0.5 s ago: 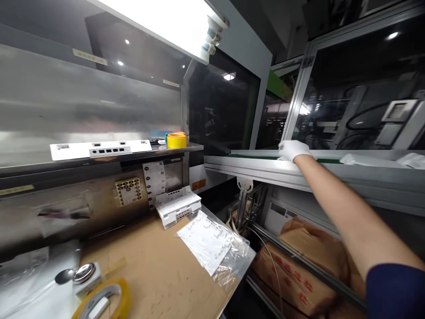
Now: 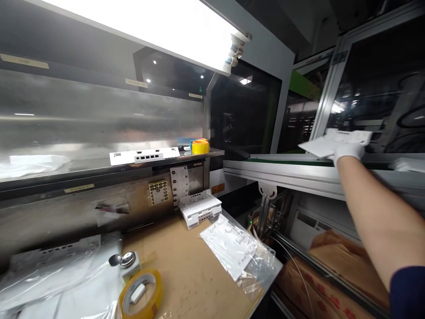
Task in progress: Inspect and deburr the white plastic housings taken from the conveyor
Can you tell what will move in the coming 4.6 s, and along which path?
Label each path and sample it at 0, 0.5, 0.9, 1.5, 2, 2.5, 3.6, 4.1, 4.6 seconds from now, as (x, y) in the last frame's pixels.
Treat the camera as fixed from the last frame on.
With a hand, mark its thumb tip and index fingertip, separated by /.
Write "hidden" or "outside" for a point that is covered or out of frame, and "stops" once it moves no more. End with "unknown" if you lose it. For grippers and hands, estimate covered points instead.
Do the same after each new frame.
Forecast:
white plastic housing: (334, 144) (196, 255) outside outside outside outside outside outside outside
right hand: (299, 142)/(312, 146) (244, 244)/(231, 227) outside outside outside outside outside outside outside

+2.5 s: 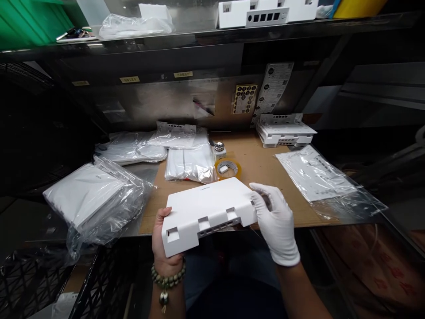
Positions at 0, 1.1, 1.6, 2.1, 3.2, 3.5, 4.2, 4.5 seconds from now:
white plastic housing: (209, 213) (206, 199) (203, 204) (204, 202) (210, 209) (194, 209) (160, 212) (165, 210)
left hand: (172, 210)/(184, 204) (121, 220)/(167, 191) (115, 228)/(163, 188) (169, 204)/(167, 193) (115, 244)/(160, 218) (154, 207)/(176, 190) (127, 219)/(138, 196) (136, 216)/(148, 198)
right hand: (253, 194)/(250, 187) (262, 199)/(258, 195) (259, 203)/(257, 198) (252, 202)/(249, 203) (249, 212)/(254, 205) (239, 200)/(230, 193) (221, 157)/(223, 156) (219, 145)/(219, 148)

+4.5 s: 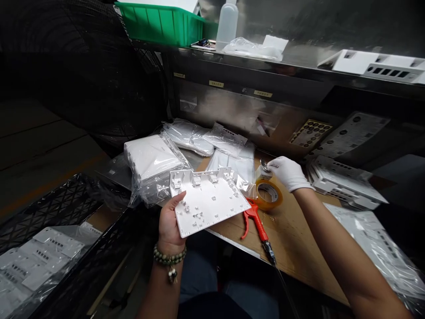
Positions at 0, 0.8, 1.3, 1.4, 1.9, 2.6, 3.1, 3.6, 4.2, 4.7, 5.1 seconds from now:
white plastic housing: (207, 201) (220, 189) (219, 191) (217, 190) (217, 195) (231, 214) (237, 212) (229, 222) (232, 206) (231, 204) (224, 202)
small white cotton wad: (267, 167) (208, 225) (219, 220) (241, 206) (267, 204) (287, 176) (289, 177) (231, 179) (282, 184) hidden hidden
left hand: (186, 194)/(196, 183) (204, 181)/(216, 172) (200, 184)/(207, 172) (192, 184)/(200, 172) (185, 186)/(198, 174) (197, 197)/(205, 177) (209, 199)/(207, 184) (226, 200)/(216, 181) (187, 186)/(217, 182) (183, 187)/(213, 183) (183, 186)/(210, 178)
right hand: (269, 166)/(266, 168) (213, 232)/(208, 227) (224, 223)/(220, 221) (246, 209)/(243, 207) (271, 207)/(269, 202) (294, 179)/(293, 174) (291, 180)/(291, 175) (235, 185)/(230, 180) (282, 183)/(288, 184) (270, 191)/(269, 190) (274, 210)/(274, 209)

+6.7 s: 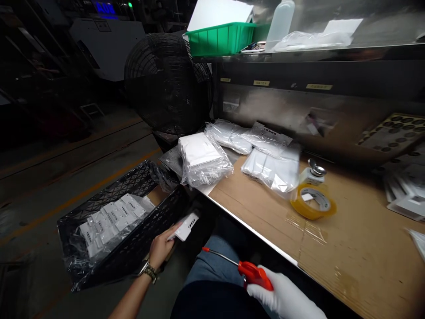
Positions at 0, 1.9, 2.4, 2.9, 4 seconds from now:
white plastic housing: (186, 227) outside outside outside (424, 217)
red air blow gun: (254, 275) (365, 224) stops
clear plastic bag: hidden (285, 166) (289, 169) (291, 167) (285, 178)
left hand: (174, 239)/(174, 226) (279, 188)/(283, 188) (282, 177)/(274, 167) (287, 170)/(279, 161) (285, 178)/(310, 168)
right hand: (247, 283)/(252, 284) (412, 303)/(380, 280) outside (424, 286)/(392, 262) (395, 258)/(363, 233)

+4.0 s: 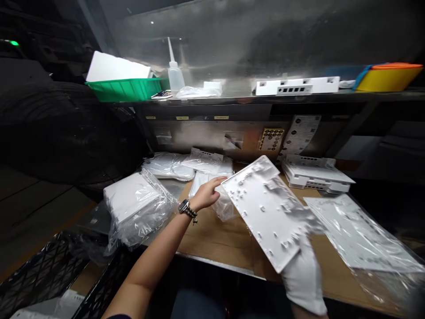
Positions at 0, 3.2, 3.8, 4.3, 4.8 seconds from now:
white plastic housing: (269, 211) hidden (150, 192) stops
white plastic housing: hidden hidden (265, 213) (218, 225) (241, 229)
clear plastic bag: (218, 197) hidden (160, 199) stops

